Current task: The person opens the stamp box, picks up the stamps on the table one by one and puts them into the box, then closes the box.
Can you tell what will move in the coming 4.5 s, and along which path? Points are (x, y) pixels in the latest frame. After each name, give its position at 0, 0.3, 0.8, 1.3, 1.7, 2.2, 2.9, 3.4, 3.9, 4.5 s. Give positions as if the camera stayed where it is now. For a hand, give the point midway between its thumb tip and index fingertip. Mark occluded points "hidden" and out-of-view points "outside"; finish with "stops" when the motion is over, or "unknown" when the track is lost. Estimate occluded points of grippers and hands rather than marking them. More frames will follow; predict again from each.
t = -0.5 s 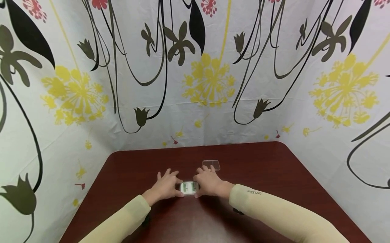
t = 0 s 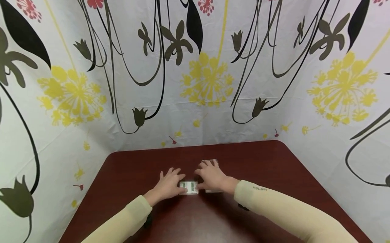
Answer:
clear plastic box lid: (210, 163) (210, 163) (210, 163) (211, 164) (211, 165) (211, 165) (210, 164) (211, 168) (213, 176) (215, 184)
left hand: (190, 182) (195, 174) (205, 164) (208, 164) (208, 165) (208, 166) (208, 164) (209, 169) (210, 178) (213, 185)
right hand: (199, 181) (205, 174) (218, 166) (221, 164) (219, 165) (219, 165) (220, 164) (221, 169) (223, 178) (224, 184)

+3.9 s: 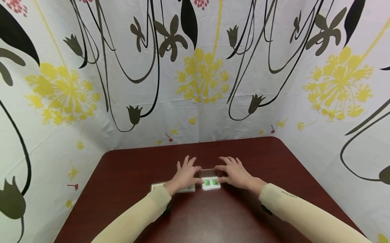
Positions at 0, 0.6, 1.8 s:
clear plastic box lid: (209, 174) (211, 181) (210, 183)
left hand: (207, 176) (209, 183) (209, 185)
right hand: (219, 175) (221, 182) (220, 183)

